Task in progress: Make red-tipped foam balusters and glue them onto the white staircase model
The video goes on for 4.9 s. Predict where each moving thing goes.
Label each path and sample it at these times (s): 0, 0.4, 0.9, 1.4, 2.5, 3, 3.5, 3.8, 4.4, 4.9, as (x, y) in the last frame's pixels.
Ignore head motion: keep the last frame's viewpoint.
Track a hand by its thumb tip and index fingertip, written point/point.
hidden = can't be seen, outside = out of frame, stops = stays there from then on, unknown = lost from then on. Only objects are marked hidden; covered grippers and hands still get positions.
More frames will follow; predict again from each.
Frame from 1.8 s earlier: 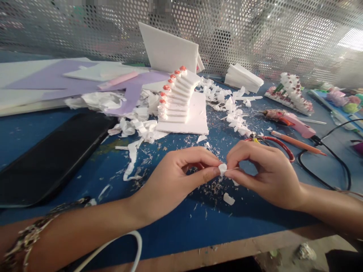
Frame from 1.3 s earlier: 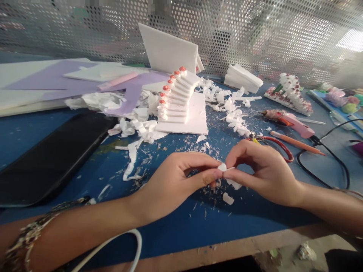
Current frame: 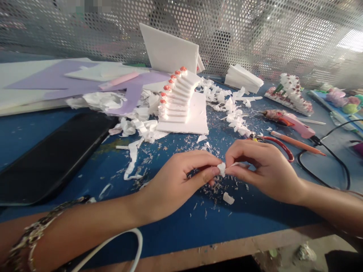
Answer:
small rolled white foam strip: (222, 168) (222, 171) (217, 163) (221, 167) (219, 174) (220, 176) (221, 176) (220, 175) (222, 171) (223, 169)
left hand: (221, 168)/(221, 181) (223, 179)/(221, 192) (220, 165)/(219, 187) (222, 167)/(217, 193) (218, 177)/(216, 196) (215, 177)/(220, 195) (218, 178)/(218, 178) (219, 172)/(216, 174) (219, 168)/(223, 169) (225, 178)/(226, 174)
right hand: (226, 170)/(228, 172) (223, 174)/(232, 172) (232, 174)/(220, 170) (238, 177)/(225, 171) (224, 175)/(226, 174) (228, 180)/(226, 178) (229, 183)/(226, 181) (230, 182)/(226, 182) (229, 177)/(229, 179) (223, 178)/(228, 172)

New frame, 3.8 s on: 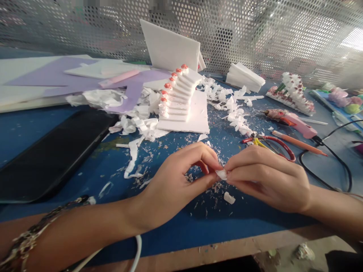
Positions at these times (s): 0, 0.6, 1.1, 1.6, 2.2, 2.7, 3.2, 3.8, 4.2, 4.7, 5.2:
small rolled white foam strip: (222, 175) (223, 171) (224, 168) (219, 160) (223, 166) (224, 168) (222, 164) (223, 165) (222, 171) (219, 169) (215, 162)
pink hot glue gun: (292, 121) (292, 121) (292, 121) (292, 121) (292, 121) (292, 121) (292, 121) (292, 121) (292, 121) (292, 121) (282, 117)
left hand: (220, 172)/(217, 173) (220, 168)/(225, 169) (226, 178)/(228, 173) (224, 164)/(222, 168) (227, 168)/(225, 169) (223, 169)/(237, 163) (222, 168)/(233, 164) (219, 167)/(225, 158) (224, 178)/(229, 171) (214, 173)/(220, 170) (204, 164)/(214, 161)
right hand: (232, 182)/(228, 182) (231, 177)/(230, 178) (224, 177)/(230, 172) (236, 177)/(222, 170) (234, 174)/(230, 171) (226, 172)/(231, 169) (228, 170)/(229, 172) (226, 169)/(229, 169) (228, 178)/(234, 177) (283, 114)/(294, 118) unknown

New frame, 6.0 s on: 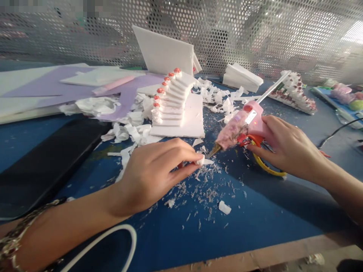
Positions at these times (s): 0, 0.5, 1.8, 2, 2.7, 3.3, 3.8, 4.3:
small rolled white foam strip: (201, 161) (201, 159) (202, 162) (202, 167) (200, 159) (200, 159) (199, 158) (207, 169)
pink hot glue gun: (245, 125) (244, 125) (280, 113) (283, 112) (248, 120) (248, 120) (255, 113) (281, 111)
left hand: (196, 166)/(201, 161) (196, 164)/(198, 159) (195, 164)/(198, 162) (195, 170)/(201, 169) (193, 162)/(200, 159) (193, 161)/(197, 158) (191, 161)/(197, 157) (202, 173)/(202, 170)
right hand: (247, 146)/(259, 133) (249, 146)/(265, 139) unknown

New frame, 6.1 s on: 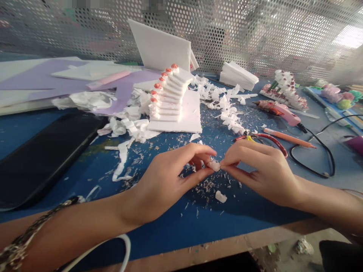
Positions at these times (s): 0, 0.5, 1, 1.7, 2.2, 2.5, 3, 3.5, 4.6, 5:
small rolled white foam strip: (214, 165) (214, 171) (213, 169) (214, 172) (216, 174) (209, 169) (206, 169) (208, 172) (207, 175) (200, 159)
left hand: (211, 169)/(216, 156) (212, 177)/(215, 171) (212, 173)/(215, 170) (212, 176)/(213, 164) (212, 179)/(213, 165) (209, 175)/(211, 163) (206, 173)/(207, 167) (203, 167)/(199, 156) (203, 177)/(214, 174) (200, 162)/(202, 159)
right hand: (226, 167)/(224, 170) (224, 170)/(226, 176) (225, 161)/(226, 166) (220, 174)/(219, 174) (232, 156)/(231, 167) (233, 150)/(238, 164) (234, 151)/(233, 154) (243, 144)/(242, 154) (254, 131)/(255, 145) (282, 107)/(284, 112)

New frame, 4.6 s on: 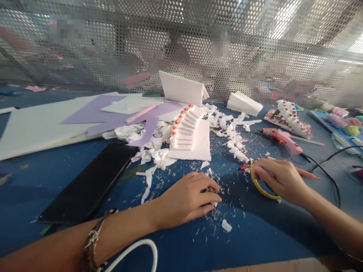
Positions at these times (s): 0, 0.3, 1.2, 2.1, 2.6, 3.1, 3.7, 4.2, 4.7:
small rolled white foam strip: (216, 203) (210, 189) (209, 190) (208, 171) (210, 148) (216, 145) (226, 152) (225, 155) (225, 155)
scissors with red and yellow handles: (254, 173) (254, 173) (254, 173) (256, 173) (253, 170) (249, 166) (249, 177) (247, 177) (259, 165)
left hand: (212, 206)/(221, 203) (210, 193)/(212, 189) (211, 193)/(215, 191) (208, 175)/(208, 169) (216, 155)/(214, 151) (218, 148)/(218, 155) (230, 157)/(230, 164) (229, 158)/(230, 167) (228, 160)/(230, 160)
right hand: (255, 168)/(257, 179) (282, 142)/(285, 145) (284, 148)/(296, 152) (265, 181)/(276, 184) unknown

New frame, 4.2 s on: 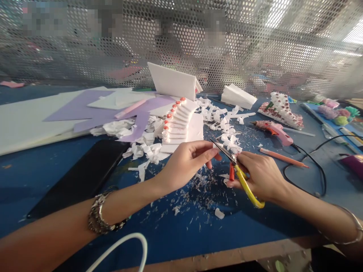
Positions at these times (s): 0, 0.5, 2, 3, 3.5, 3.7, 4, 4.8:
small rolled white foam strip: (216, 147) (216, 147) (204, 177) (204, 178) (198, 172) (196, 176) (188, 181) (186, 183)
scissors with red and yellow handles: (237, 167) (247, 154) (245, 163) (241, 169) stops
orange marker pen: (283, 158) (283, 158) (283, 158) (283, 158) (283, 158) (280, 163) (268, 166) (196, 186)
left hand: (220, 149)/(221, 158) (219, 151)/(222, 152) (204, 186)/(194, 174) (192, 192)/(205, 175) (203, 176)/(204, 175) (199, 178)/(201, 177) (192, 184)/(193, 182) (186, 184)/(185, 181)
right hand: (225, 179)/(243, 172) (236, 165)/(251, 168) (244, 162)/(258, 167) (257, 145)/(254, 151) (281, 149)/(280, 154) (281, 157)/(285, 156) unknown

